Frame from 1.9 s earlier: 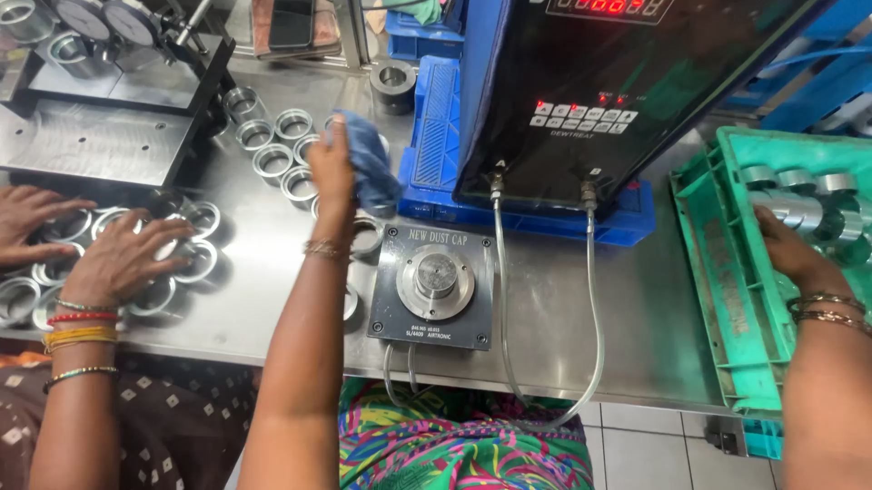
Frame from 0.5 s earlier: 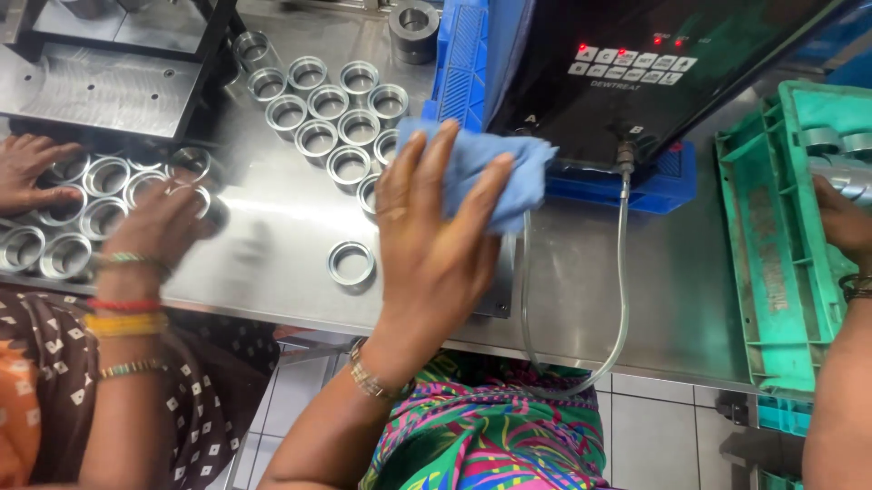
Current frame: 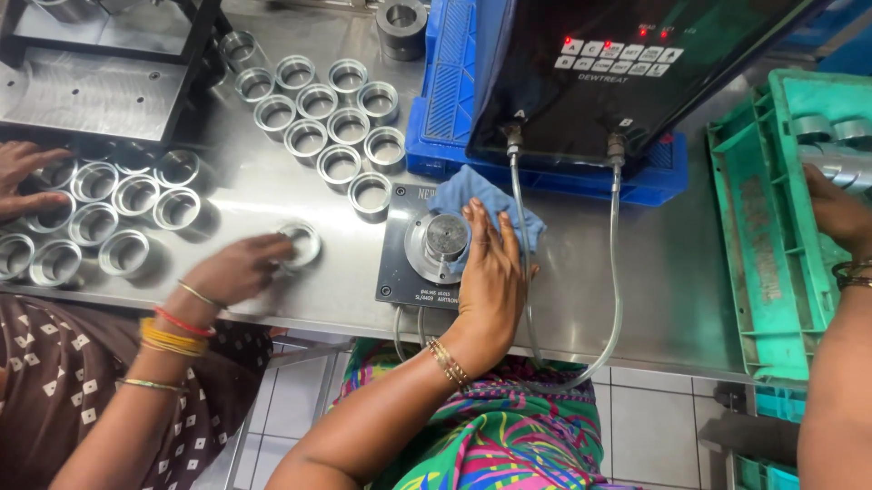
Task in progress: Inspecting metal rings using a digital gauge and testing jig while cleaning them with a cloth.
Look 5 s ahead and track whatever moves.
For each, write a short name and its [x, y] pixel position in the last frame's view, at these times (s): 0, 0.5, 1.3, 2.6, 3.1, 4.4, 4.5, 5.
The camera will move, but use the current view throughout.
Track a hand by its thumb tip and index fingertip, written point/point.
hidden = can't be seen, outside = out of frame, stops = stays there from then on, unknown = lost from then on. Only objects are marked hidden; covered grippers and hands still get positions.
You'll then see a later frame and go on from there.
blue cloth: [488, 211] [491, 258] [394, 279] [443, 166] [466, 278] [430, 107] stops
metal ring: hidden hidden hidden hidden hidden [417, 251] [417, 249] [441, 255]
left hand: [531, 261]/[496, 208] [509, 318]/[508, 269] [391, 304]/[406, 270] [483, 233]/[469, 178] [476, 328]/[473, 284] [383, 180]/[417, 185] [382, 179]/[413, 176] [472, 278]/[446, 226]
right hand: [782, 201]/[775, 167] [782, 202]/[776, 168] [771, 207]/[753, 191] [775, 212]/[762, 177] [781, 184]/[785, 171] [398, 268]/[398, 232] [394, 278]/[398, 236] outside

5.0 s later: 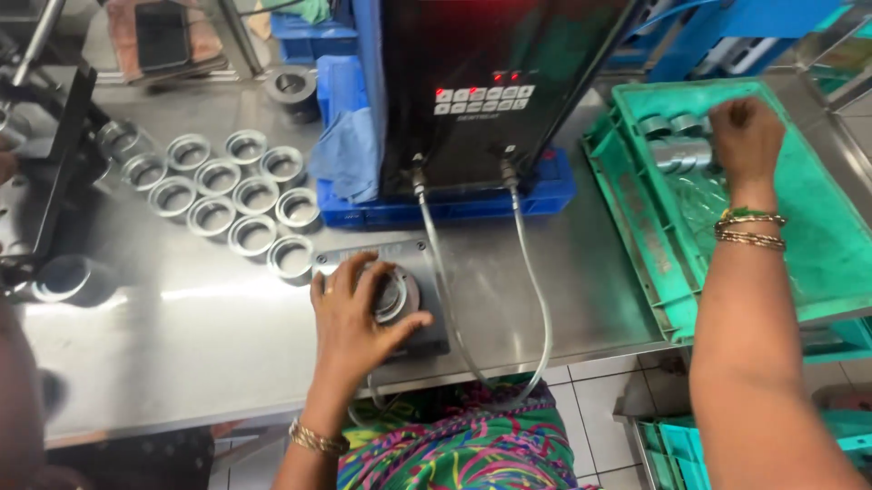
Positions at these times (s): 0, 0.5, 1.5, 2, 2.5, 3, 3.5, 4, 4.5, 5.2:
metal ring: [387, 293] [383, 290] [240, 311] [103, 340] stops
metal ring: hidden hidden [398, 287] [382, 297] [389, 305] [392, 298] [391, 293] [256, 311] [160, 316] [160, 316]
metal ring: hidden hidden hidden hidden hidden [706, 165] [545, 209] [367, 307] [385, 298] [374, 294]
left hand: [420, 308]/[387, 264] [378, 330]/[358, 258] [271, 307]/[232, 328] [359, 289]/[335, 263] [418, 323]/[384, 267] [429, 335]/[387, 260] [421, 316]/[387, 266] [292, 311]/[249, 335] [395, 304]/[362, 271] [412, 334]/[377, 261]
right hand: [718, 112]/[723, 116] [657, 165]/[654, 144] [385, 309]/[395, 275] [443, 231]/[468, 205] [681, 181]/[688, 189] [718, 143]/[707, 148] [541, 209]/[540, 191] [361, 340]/[355, 290] [687, 125]/[694, 128] [642, 148]/[652, 133]

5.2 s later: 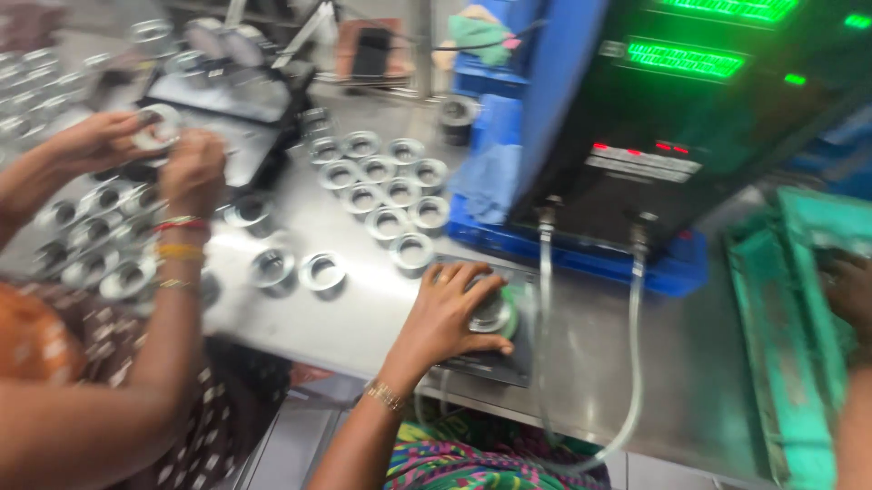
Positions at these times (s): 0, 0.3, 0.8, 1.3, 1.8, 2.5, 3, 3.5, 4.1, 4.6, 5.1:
metal ring: [488, 308] [486, 314] [446, 276] [349, 284] [332, 279] stops
metal ring: hidden hidden hidden [443, 318] [464, 318] [494, 318] [500, 315] [389, 295] [378, 278] [366, 259] [366, 259]
metal ring: hidden hidden hidden hidden hidden hidden hidden hidden [468, 311] [490, 320] [494, 325]
left hand: [509, 357]/[498, 279] [496, 353]/[489, 281] [489, 305]/[446, 288] [382, 298]/[359, 281] [513, 300]/[501, 263] [510, 370]/[500, 294] [514, 348]/[506, 290] [416, 306]/[389, 290] [432, 280]/[418, 254] [508, 351]/[500, 286] [516, 379]/[511, 292]

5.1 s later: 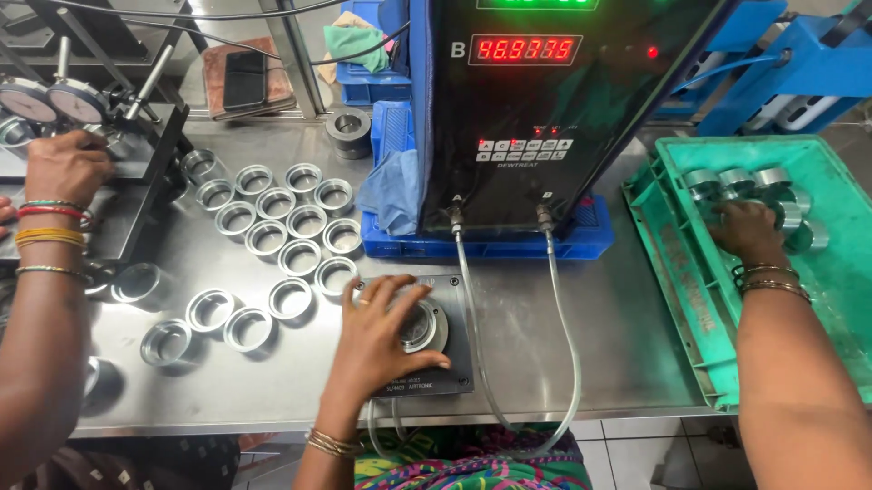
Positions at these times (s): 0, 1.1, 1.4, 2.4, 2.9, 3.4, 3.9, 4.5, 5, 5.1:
metal ring: [416, 327] [316, 332] [298, 294] [289, 300] stops
metal ring: hidden hidden hidden [389, 327] [387, 328] [392, 331] [412, 334] [414, 330] [290, 361] [295, 361]
left hand: [448, 373]/[423, 289] [339, 343]/[315, 311] [330, 304]/[303, 268] [429, 334]/[401, 288] [405, 359]/[376, 295] [410, 367]/[375, 300] [403, 362]/[374, 295] [443, 360]/[420, 299] [322, 355]/[284, 333] [332, 367]/[295, 341]

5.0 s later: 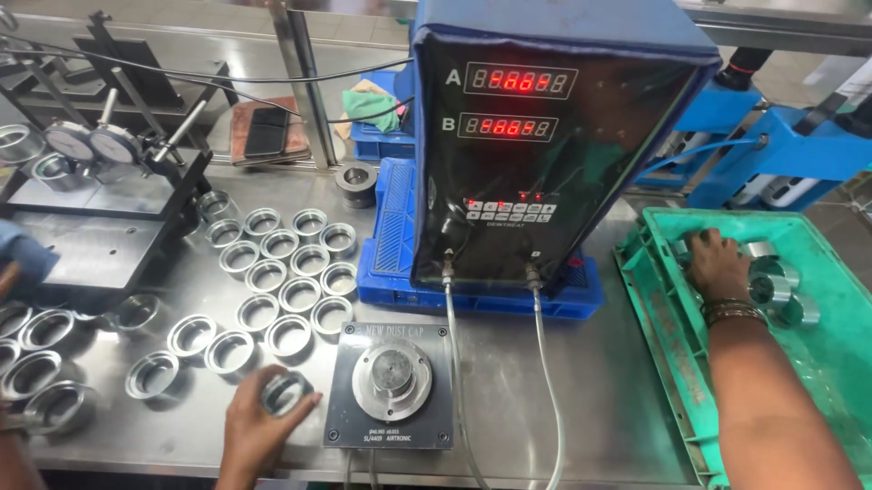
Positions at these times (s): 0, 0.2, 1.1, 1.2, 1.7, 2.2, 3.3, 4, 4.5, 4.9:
metal ring: [283, 393] [287, 394] [249, 374] stops
metal ring: hidden hidden [782, 234] [700, 257] [354, 370] [388, 359] [389, 351] [315, 362] [303, 355] [296, 340]
metal ring: hidden hidden hidden hidden hidden hidden [609, 284] [368, 358] [379, 365] [401, 361]
metal ring: hidden hidden hidden hidden [783, 303] [783, 303] [783, 303] [783, 303] [810, 303] [820, 303]
left hand: [315, 390]/[281, 365] [323, 403]/[291, 374] [343, 340]/[372, 336] [337, 337]/[368, 331] [308, 337]/[350, 323] [426, 377]/[393, 329] [425, 376]/[387, 364] [329, 383]/[306, 349] [318, 346]/[306, 332] [429, 380]/[407, 328]
right hand: [696, 258]/[692, 239] [693, 256]/[693, 239] [775, 220]/[791, 219] [702, 251]/[709, 257] [358, 391]/[363, 355] [707, 213]/[704, 212] [605, 279]/[611, 263] [352, 389]/[361, 351] [762, 221]/[772, 215] [779, 298]/[821, 297]

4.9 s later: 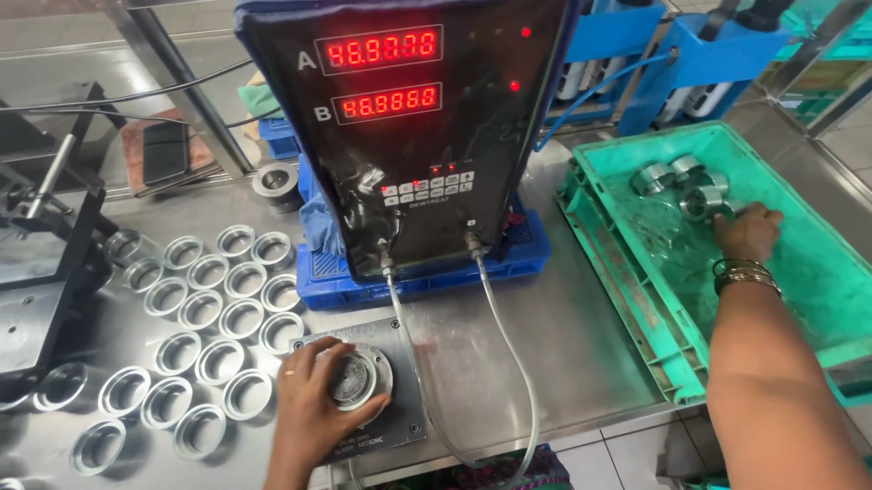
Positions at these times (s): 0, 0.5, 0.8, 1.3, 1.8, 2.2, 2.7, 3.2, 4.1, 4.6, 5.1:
metal ring: [98, 446] [98, 446] [98, 446] [98, 446] [98, 446] [98, 446] [98, 446] [98, 446] [81, 441] [93, 404] [117, 356]
metal ring: [125, 391] [125, 391] [125, 391] [125, 391] [125, 391] [125, 391] [125, 391] [125, 391] [100, 388] [115, 360] [135, 316]
metal ring: [178, 353] [178, 353] [178, 353] [178, 353] [178, 353] [178, 353] [178, 353] [178, 353] [178, 353] [79, 360] [114, 314]
metal ring: [219, 362] [219, 362] [219, 362] [219, 362] [219, 362] [219, 362] [219, 362] [219, 362] [219, 362] [96, 396] [129, 346]
metal ring: [352, 378] [356, 382] [338, 375] [264, 423] [276, 405] [246, 386] stops
metal ring: [743, 214] [752, 190] [552, 275] [327, 389] [345, 389] [345, 389] [341, 390] [310, 373] [203, 458] stops
metal ring: hidden hidden hidden hidden hidden [709, 221] [712, 212] [623, 255] [318, 401] [318, 397] [323, 393]
left hand: [381, 393]/[346, 347] [390, 398]/[348, 342] [376, 385]/[323, 340] [296, 423]/[253, 394] [299, 415]/[277, 377] [279, 380]/[259, 366] [362, 433]/[328, 364] [348, 391]/[300, 400] [168, 367]/[119, 368] [211, 343]/[152, 331] [226, 308]/[179, 292]
right hand: [707, 217]/[742, 208] [750, 181]/[755, 181] [527, 298]/[541, 253] [311, 429]/[309, 389] [709, 149]/[720, 158] [694, 229]/[714, 227] [689, 221]/[703, 226] unknown

